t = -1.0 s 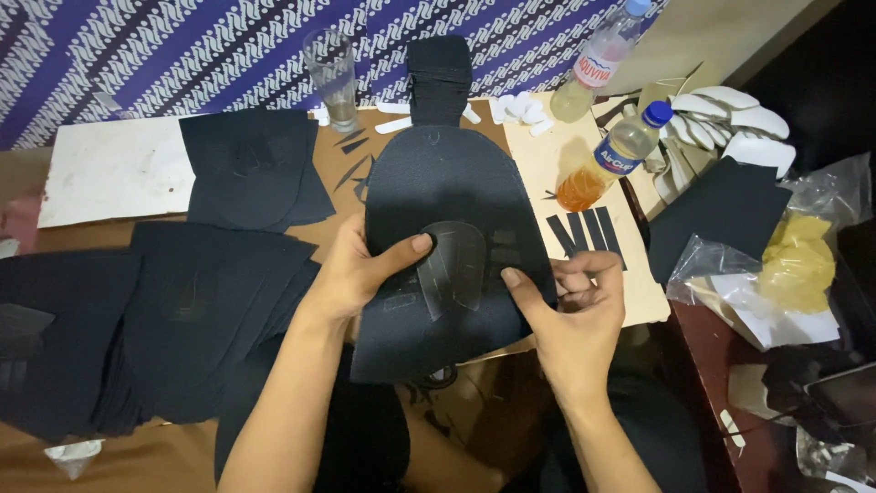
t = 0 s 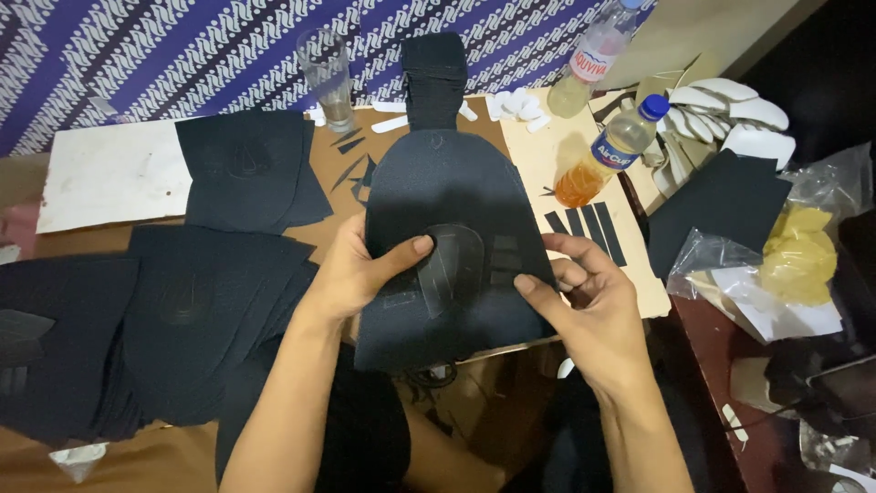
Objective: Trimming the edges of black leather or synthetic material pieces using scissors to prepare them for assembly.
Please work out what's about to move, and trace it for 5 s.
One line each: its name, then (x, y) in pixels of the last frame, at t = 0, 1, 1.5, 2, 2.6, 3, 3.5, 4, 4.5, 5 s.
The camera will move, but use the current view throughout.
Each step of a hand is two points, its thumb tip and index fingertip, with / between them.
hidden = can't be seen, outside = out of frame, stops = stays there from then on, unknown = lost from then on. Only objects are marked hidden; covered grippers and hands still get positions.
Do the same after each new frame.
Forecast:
black rounded shoe upper piece: (449, 253) (395, 223) (413, 252) (407, 249) (339, 239) (376, 273) (402, 288) (388, 283) stops
large black-handled scissors: (435, 374) (435, 374) (426, 394) (602, 459) (451, 321) (481, 311) (526, 282) (408, 388) (367, 371) (356, 364)
left hand: (427, 249)/(425, 223) (363, 235)/(365, 188) (391, 249)/(404, 233) (382, 248)/(393, 225) (302, 239)/(311, 203) (369, 269)/(370, 244) (384, 266)/(391, 250) (392, 336)/(415, 293) (400, 348)/(415, 295) (398, 348)/(414, 297)
right hand: (531, 285)/(547, 247) (473, 335)/(462, 297) (437, 376)/(455, 364) (569, 442)/(571, 441) (457, 322)/(479, 311) (474, 304)/(492, 300) (522, 291)/(547, 283) (442, 396)/(451, 378) (425, 398)/(453, 382) (419, 399)/(451, 377)

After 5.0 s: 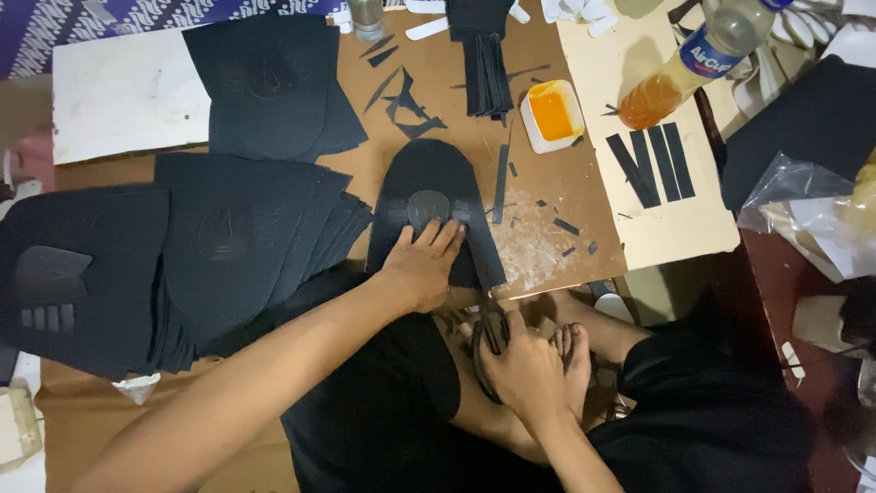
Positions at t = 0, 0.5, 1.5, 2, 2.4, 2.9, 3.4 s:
large black-handled scissors: (487, 307) (482, 308) (486, 313) (581, 272) (575, 266) (567, 250) (597, 241)
left hand: (446, 283)/(461, 230) (449, 281)/(464, 228) (442, 290)/(464, 229) (465, 261)/(469, 223) (484, 281)/(489, 249) (471, 235)/(475, 229) (471, 239)/(478, 233)
right hand: (473, 334)/(503, 312) (463, 319)/(490, 327) (508, 326)/(505, 333) (566, 300)/(601, 307) (565, 290)/(601, 288) (559, 272)/(592, 269) (595, 260)/(622, 257)

